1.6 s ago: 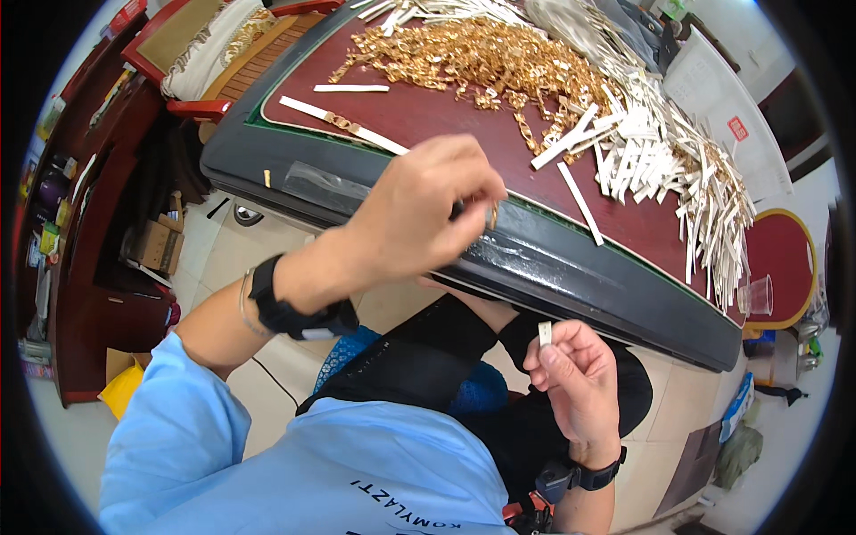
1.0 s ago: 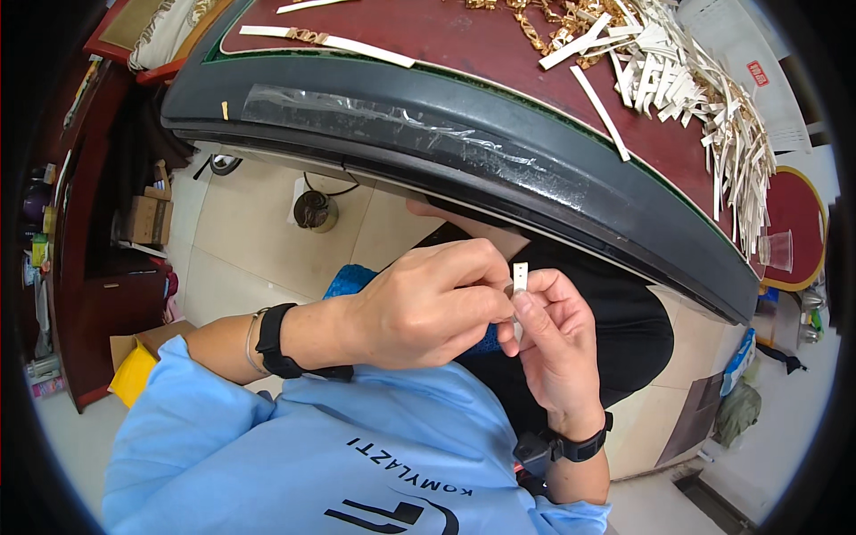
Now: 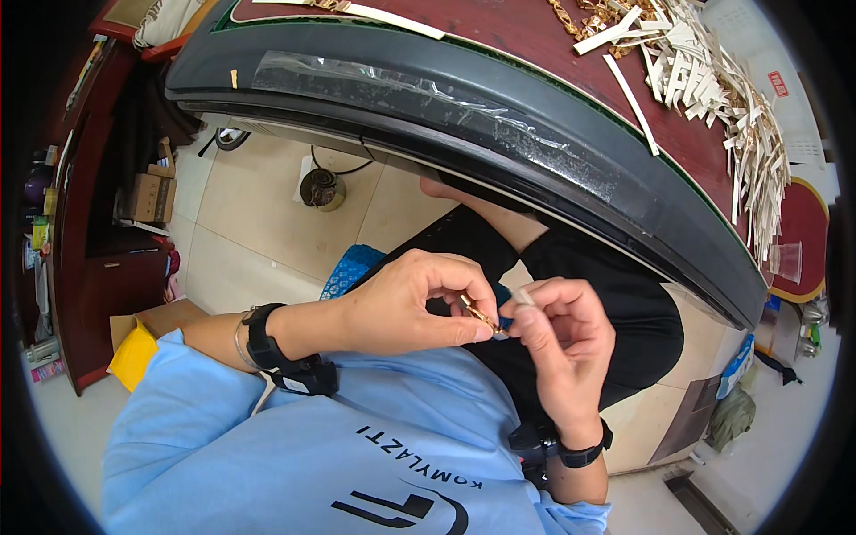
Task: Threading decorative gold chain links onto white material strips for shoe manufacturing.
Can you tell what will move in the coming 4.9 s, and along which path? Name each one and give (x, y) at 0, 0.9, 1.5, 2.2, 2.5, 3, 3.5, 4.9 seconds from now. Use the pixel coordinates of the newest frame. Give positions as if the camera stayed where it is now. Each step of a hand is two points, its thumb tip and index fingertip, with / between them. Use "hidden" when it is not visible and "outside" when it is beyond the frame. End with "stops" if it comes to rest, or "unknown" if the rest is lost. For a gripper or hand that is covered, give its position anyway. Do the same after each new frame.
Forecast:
short white strip: (524, 301) (531, 328) (526, 331) (532, 341) (534, 348) (527, 358) (582, 357) (563, 364)
gold chain link: (481, 317) (482, 324) (474, 323) (474, 325) (475, 326) (471, 345) (530, 335) (523, 326)
left hand: (482, 338)/(483, 330) (483, 339)/(489, 326) (482, 335)/(486, 331) (482, 333)/(488, 328) (480, 334)/(488, 328) (477, 356)/(476, 346) (504, 344)/(516, 330) (502, 316)/(506, 304)
right hand: (522, 309)/(527, 298) (513, 333)/(509, 318) (510, 338)/(507, 322) (510, 341)/(516, 332) (508, 347)/(516, 338) (497, 360)/(513, 343) (546, 357)/(556, 338) (575, 351)/(557, 313)

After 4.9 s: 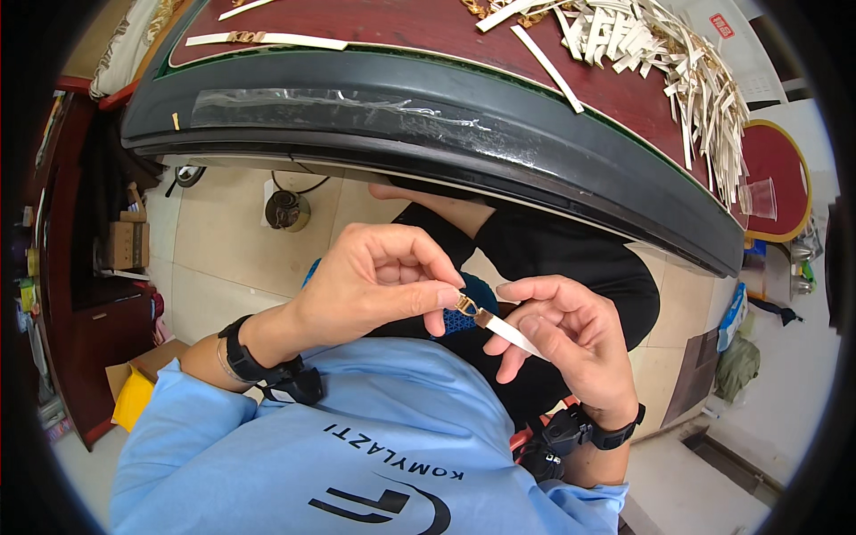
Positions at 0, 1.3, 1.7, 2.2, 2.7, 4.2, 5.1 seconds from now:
short white strip: (519, 340) (587, 358) (580, 358) (565, 352) (523, 345) (530, 325) hidden
gold chain link: (469, 308) (574, 279) (569, 282) (568, 285) (537, 297) (498, 313) (493, 318)
long white strip: (548, 68) (573, 101) (558, 156) (520, 266) (486, 315) (437, 305) (432, 302)
left hand: (446, 300)/(448, 288) (558, 89)/(563, 81) (553, 85)/(554, 75) (532, 253)/(538, 215) (499, 295)/(503, 268) (462, 300)/(469, 294) (453, 308)/(466, 302)
right hand: (528, 325)/(504, 290) (571, 283)/(551, 266) (566, 286)/(544, 269) (565, 295)/(548, 264) (515, 307)/(515, 278) (486, 319)/(493, 293) (486, 324)/(491, 311)

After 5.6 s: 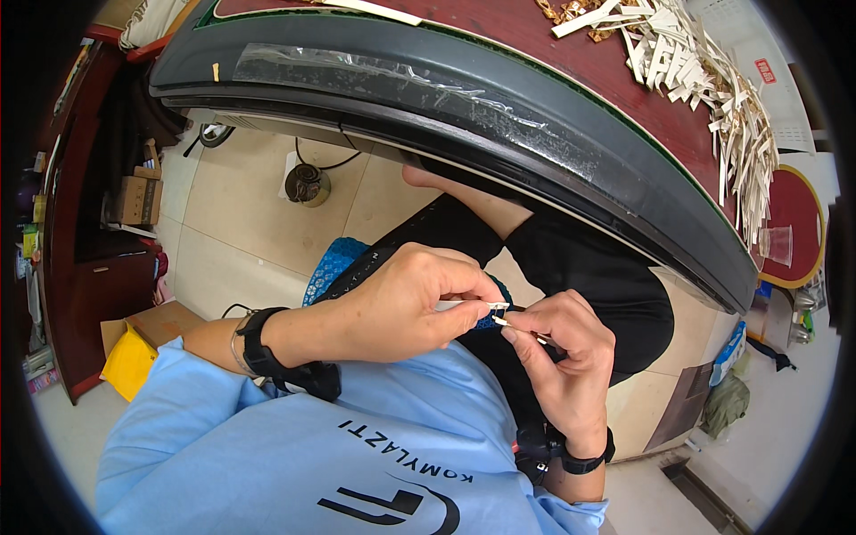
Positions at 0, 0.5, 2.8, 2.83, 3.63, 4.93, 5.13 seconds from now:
gold chain link: (522, 330) (514, 326) (497, 268) (497, 268) (505, 282) stops
long white strip: (464, 305) (464, 306) (465, 214) (464, 213) (466, 217) (453, 219) (460, 221)
left hand: (485, 311)/(500, 309) (483, 328)/(493, 311) (479, 255)/(495, 253) (479, 255)/(494, 253) (486, 278)/(494, 278) (485, 280)/(494, 275) (481, 273)/(497, 275)
right hand: (510, 333)/(515, 319) (500, 332)/(506, 316) (499, 277)/(508, 258) (499, 277)/(507, 258) (499, 286)/(506, 266) (502, 281)/(503, 261) (507, 283)/(504, 260)

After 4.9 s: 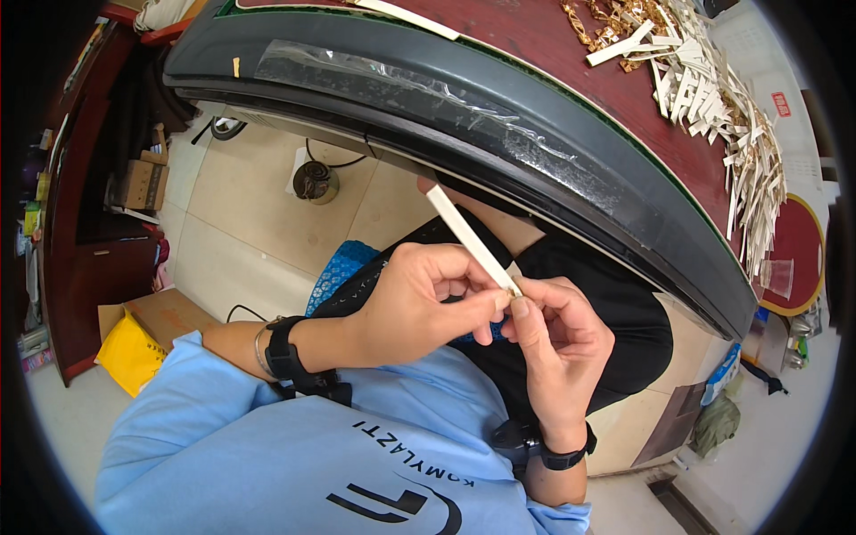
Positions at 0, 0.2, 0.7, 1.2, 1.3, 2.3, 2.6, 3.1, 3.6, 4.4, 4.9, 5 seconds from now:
short white strip: hidden hidden hidden (519, 312) (521, 313) (535, 331) (538, 331) (726, 233) (803, 166) hidden hidden hidden
gold chain link: (518, 297) (515, 301) (505, 292) (495, 284) (499, 288) (492, 296) (492, 295) (526, 284) hidden hidden hidden hidden
long white strip: (472, 241) (479, 243) (457, 255) (435, 226) (438, 226) (423, 245) (416, 249) (460, 216) hidden hidden hidden hidden
white strip with punched holes: hidden hidden hidden hidden hidden hidden hidden hidden hidden (698, 153) (606, 284) (580, 291)
left hand: (500, 304)/(509, 299) (498, 297)/(511, 299) (490, 307)/(496, 309) (472, 270)/(482, 266) (476, 276)/(488, 272) (494, 313)/(507, 312) (494, 312)/(506, 307) (532, 301)/(533, 301) (514, 280)/(527, 280) (496, 254)/(511, 255) (578, 285)/(591, 274) (579, 287)/(583, 287)
right hand: (516, 305)/(518, 285) (520, 307)/(519, 284) (505, 312)/(501, 295) (526, 310)/(508, 293) (525, 314)/(508, 302) (510, 316)/(514, 307) (513, 311)/(515, 302) (551, 308)/(544, 296) (810, 190)/(801, 173) (714, 160)/(704, 160) (643, 278)/(627, 286) (618, 289)/(602, 285)

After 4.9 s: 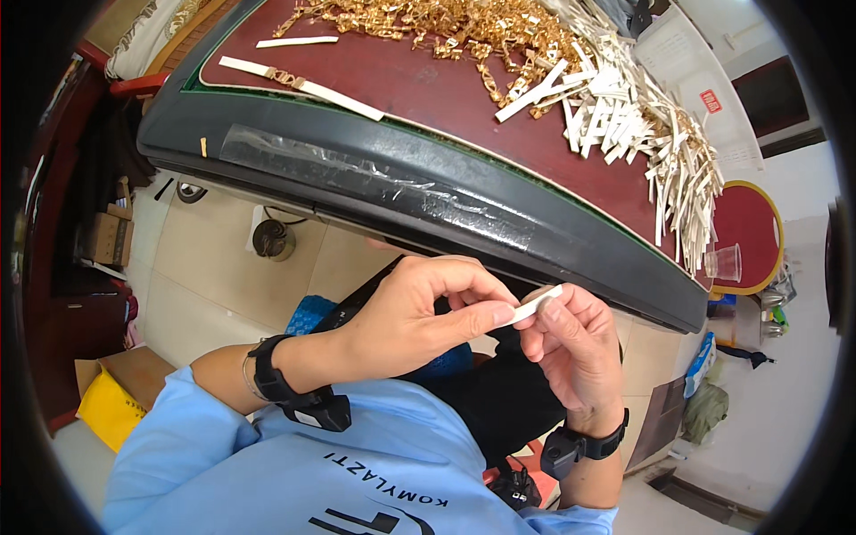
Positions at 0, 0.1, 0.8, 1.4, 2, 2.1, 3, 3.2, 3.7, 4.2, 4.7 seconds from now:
white strip with punched holes: (524, 310) (502, 320) (533, 309) (473, 359) (500, 296) (529, 236) (606, 149) (613, 156) (610, 143) (560, 133) (595, 148)
heap of gold chain links: (461, 27) (461, 27) (461, 27) (461, 27) (461, 27) (461, 27) (452, 9) (463, 12) (487, 28) (507, 36) (508, 36)
left hand: (498, 315)/(511, 304) (498, 317)/(506, 316) (457, 319)/(466, 309) (453, 312)/(465, 304) (463, 281)/(468, 270) (438, 218)/(445, 205) (468, 38)/outside (473, 49)/(483, 9) (489, 81)/(498, 42) (513, 121)/(532, 85) (530, 109)/(545, 84)
right hand: (558, 300)/(544, 309) (536, 313)/(522, 311) (571, 314)/(560, 305) (494, 405)/(494, 375) (505, 302)/(489, 287) (534, 245)/(519, 240) (612, 130)/(610, 131) (622, 133)/(621, 135) (619, 143)/(616, 143) (572, 140)/(567, 135) (600, 154)/(588, 150)

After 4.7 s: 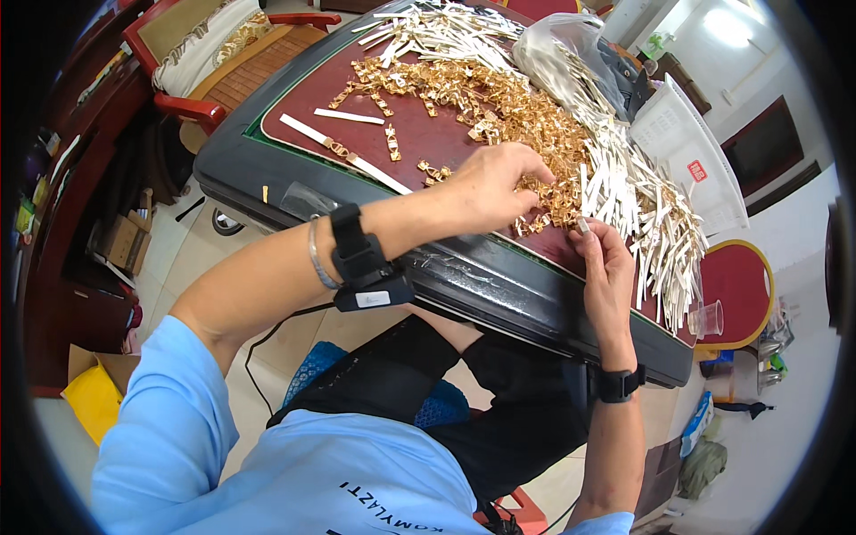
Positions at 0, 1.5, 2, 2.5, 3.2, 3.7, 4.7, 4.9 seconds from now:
white strip with punched holes: (583, 227) (544, 274) (536, 268) (536, 272) (462, 398) (472, 386) (426, 384) (438, 378)
gold chain link: hidden hidden (459, 182) (465, 177) (451, 390) (457, 377) (473, 374) (469, 394)
left hand: (532, 197)/(546, 175) (462, 158)/(463, 151) (444, 183)/(448, 176) (464, 172)/(461, 173) (433, 383)/(442, 384) (441, 382)/(453, 371) (431, 352)/(436, 352) (437, 381)/(447, 375)
right hand: (587, 232)/(578, 229) (550, 279)/(534, 278) (543, 273)/(527, 273) (541, 282)/(530, 276) (460, 402)/(452, 396) (465, 392)/(456, 384) (477, 383)/(473, 376) (473, 396)/(473, 388)

